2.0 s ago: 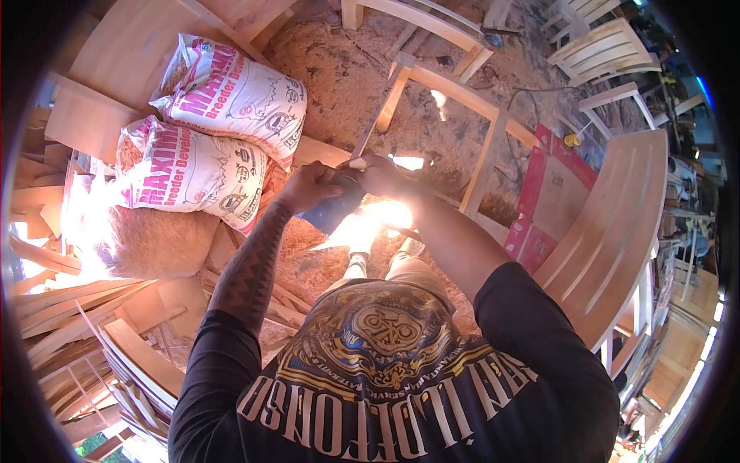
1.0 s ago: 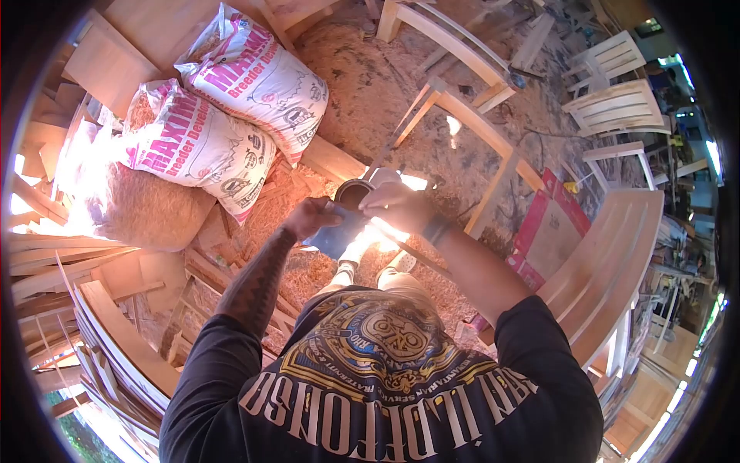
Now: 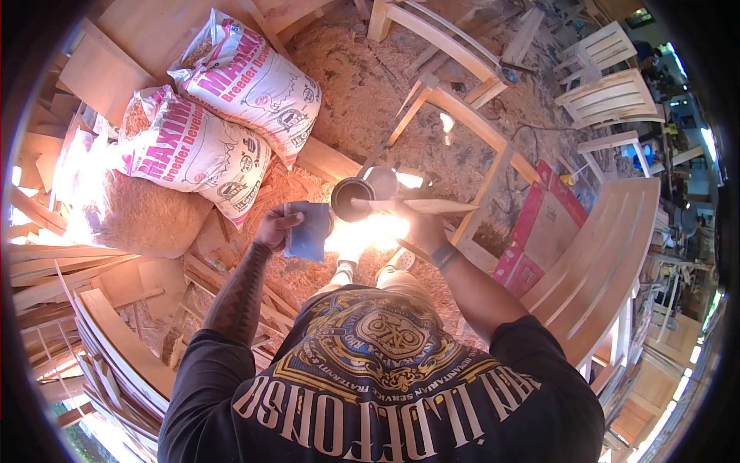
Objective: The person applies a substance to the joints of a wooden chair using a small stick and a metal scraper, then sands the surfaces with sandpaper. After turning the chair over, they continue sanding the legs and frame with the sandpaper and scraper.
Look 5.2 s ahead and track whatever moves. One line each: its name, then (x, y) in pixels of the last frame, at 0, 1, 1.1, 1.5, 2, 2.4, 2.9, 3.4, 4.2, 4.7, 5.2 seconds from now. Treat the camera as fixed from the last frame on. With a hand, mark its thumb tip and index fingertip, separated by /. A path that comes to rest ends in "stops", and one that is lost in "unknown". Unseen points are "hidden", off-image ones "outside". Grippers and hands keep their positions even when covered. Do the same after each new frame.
pair of wide metal scrapers: (305, 230) (299, 221) (299, 221) (303, 221) (301, 222) (313, 217) (346, 206) (346, 208) (346, 187) (353, 193) (369, 191)
flat wooden stick: (414, 206) (399, 250) (397, 256) (387, 221) (384, 217) (388, 219) (431, 222) (401, 209) (396, 198) (411, 206) (448, 209)
left hand: (301, 216)/(309, 209) (292, 206)/(298, 200) (291, 207)/(297, 202) (296, 205)/(302, 200) (293, 206)/(300, 200) (306, 201)/(316, 194) (351, 189)/(350, 182) (348, 193)/(334, 175) (337, 183)/(338, 176) (343, 188)/(336, 168) (362, 167)/(361, 165)
right hand: (397, 206)/(394, 202) (397, 238)/(382, 225) (400, 243)/(385, 234) (394, 236)/(400, 228) (387, 232)/(389, 220) (389, 228)/(385, 228) (422, 217)/(416, 218) (397, 203)/(389, 206) (393, 190)/(385, 192) (408, 197)/(399, 198) (443, 212)/(439, 212)

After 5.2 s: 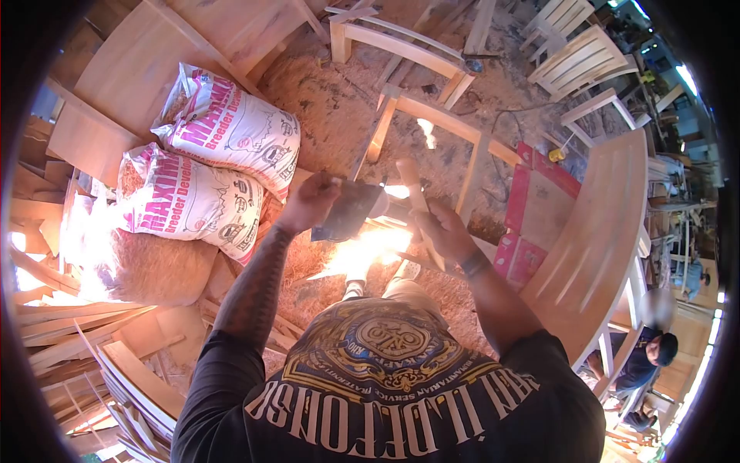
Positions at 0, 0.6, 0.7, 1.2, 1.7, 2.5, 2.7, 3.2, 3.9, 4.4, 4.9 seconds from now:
pair of wide metal scrapers: (346, 211) (404, 177) (413, 177) (451, 173) (447, 164) (457, 157) (459, 160) (466, 164) (483, 183) (473, 190) (482, 181)
flat wooden stick: (421, 212) (439, 158) (445, 152) (533, 197) (511, 187) (546, 192) (565, 172) (536, 168) (524, 174) (541, 204) (569, 217)
left hand: (334, 189)/(334, 188) (378, 163)/(409, 160) (391, 163)/(420, 158) (431, 162)/(464, 158) (427, 152)/(462, 153) (447, 170)/(472, 134) (447, 167)/(475, 135) (443, 150)/(479, 157) (462, 168)/(496, 180) (452, 188)/(479, 177) (475, 203)/(490, 161)
right hand: (416, 216)/(413, 216) (460, 195)/(449, 152) (459, 198)/(457, 155) (556, 236)/(557, 195) (526, 224)/(527, 184) (564, 234)/(576, 196) (576, 219)/(594, 177) (546, 207)/(558, 170) (529, 221)/(540, 185) (561, 233)/(559, 209) (587, 250)/(589, 225)

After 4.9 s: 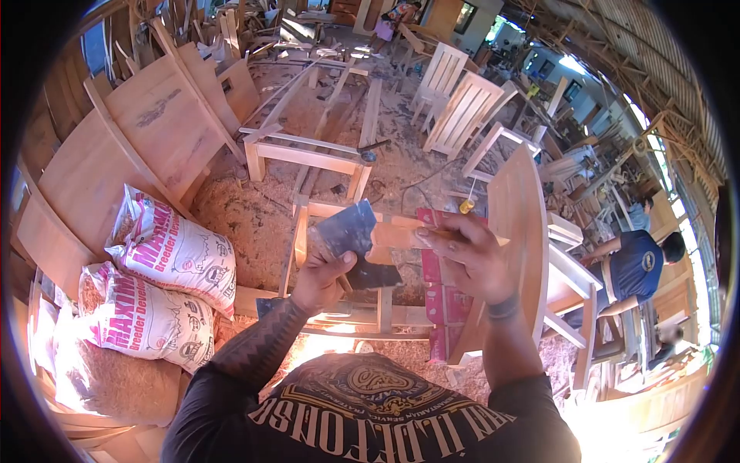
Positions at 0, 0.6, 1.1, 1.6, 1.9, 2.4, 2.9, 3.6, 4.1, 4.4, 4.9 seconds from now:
pair of wide metal scrapers: (351, 241) (354, 264) (356, 243) (230, 249) (204, 293) (213, 328) (233, 306) (488, 301) (545, 337) (556, 358) (565, 334)
single dark metal scraper: (269, 308) (269, 308) (269, 308) (269, 308) (269, 308) (269, 313) (302, 285) (515, 319) (581, 362) (573, 374) (583, 353)
flat wooden stick: (414, 237) (426, 228) (397, 219) (395, 294) (361, 308) hidden hidden hidden hidden (458, 323) (458, 323)
left hand: (350, 256)/(354, 227) (350, 267)/(365, 253) (339, 241)/(359, 236) (217, 251)/(230, 241) (222, 314)/(201, 290) (203, 329)/(211, 321) (225, 309)/(231, 296) (485, 298)/(493, 295) (543, 326)/(550, 319) (557, 359)/(557, 343) (565, 334)/(566, 321)
right hand: (448, 253)/(423, 234) (457, 246)/(430, 220) (413, 248)/(410, 212) (401, 301)/(404, 287) (385, 315)/(388, 306) (276, 323)/(273, 293) (308, 288)/(306, 274) (507, 348)/(506, 323) (570, 377)/(582, 361) (563, 385)/(577, 368) (576, 367)/(582, 350)

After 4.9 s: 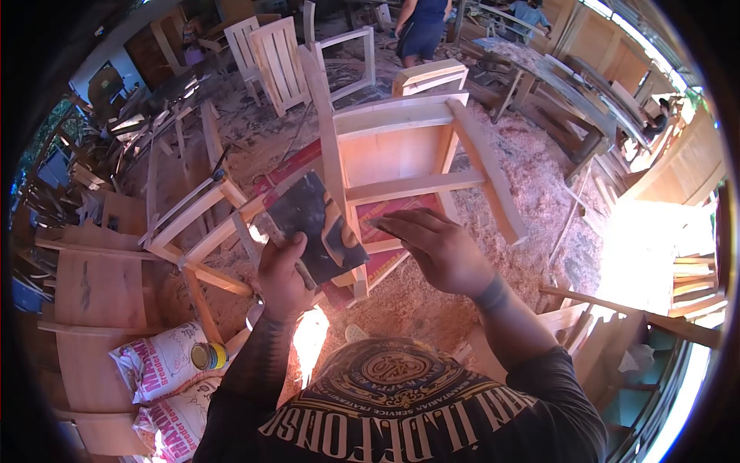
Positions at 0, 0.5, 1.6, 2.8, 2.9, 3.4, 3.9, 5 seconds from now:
pair of wide metal scrapers: (313, 229) (316, 144) (336, 209) (334, 207) (334, 207) (338, 209) (331, 207) (331, 213)
single dark metal scraper: (387, 225) (395, 170) (345, 131) (339, 124) (338, 127) (340, 111) (357, 111) (354, 117)
left hand: (300, 234)/(308, 210) (301, 148)/(306, 136) (327, 221)/(330, 211) (330, 220)/(331, 203) (330, 219)/(331, 202) (332, 224)/(330, 212) (326, 220)/(324, 207) (322, 222)/(321, 209)
right hand: (410, 246)/(381, 221) (423, 180)/(399, 169) (358, 129)/(349, 130) (350, 125)/(343, 126) (351, 130)/(343, 130) (352, 109)/(345, 113) (368, 115)/(359, 118) (363, 108)/(351, 115)

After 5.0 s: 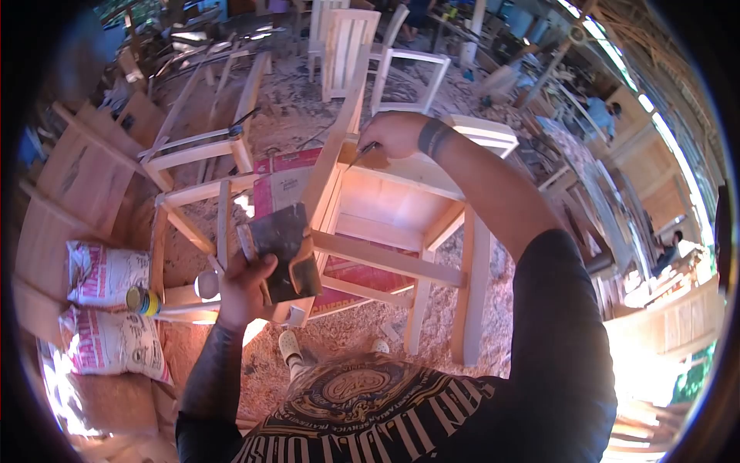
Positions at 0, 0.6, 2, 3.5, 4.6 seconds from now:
pair of wide metal scrapers: (281, 252) (275, 249) (228, 239) (455, 245) (251, 243)
single dark metal scraper: (362, 153) (349, 156) (468, 186) (505, 206) (372, 176)
left hand: (266, 258)/(274, 242) (266, 260)/(263, 237) (225, 252)/(222, 245) (457, 259)/(443, 237) (245, 254)/(245, 244)
right hand: (378, 146)/(363, 147) (368, 148)/(349, 152) (481, 179)/(465, 179) (511, 200)/(505, 197) (393, 176)/(387, 173)

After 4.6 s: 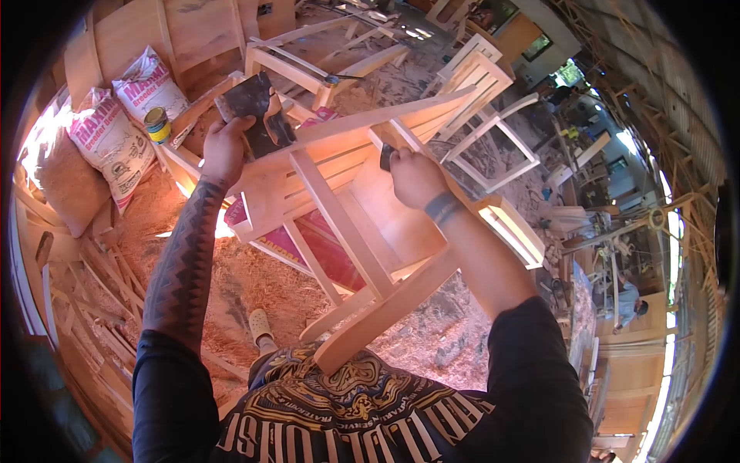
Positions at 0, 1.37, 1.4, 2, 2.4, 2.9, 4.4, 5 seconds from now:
single dark metal scraper: (387, 157) (445, 215) (448, 219) (410, 128) (388, 125) (418, 146) (399, 143) (381, 122)
left hand: (245, 117)/(253, 114) (238, 110)/(237, 120) (240, 110)/(238, 120) (242, 112)/(245, 109) stops
right hand: (404, 170)/(401, 166) (463, 216)/(446, 209) (466, 220)/(449, 212) (420, 135)/(405, 130) (401, 128)/(385, 122) (421, 149)/(409, 145) (415, 144)/(400, 140) (394, 121)/(383, 118)

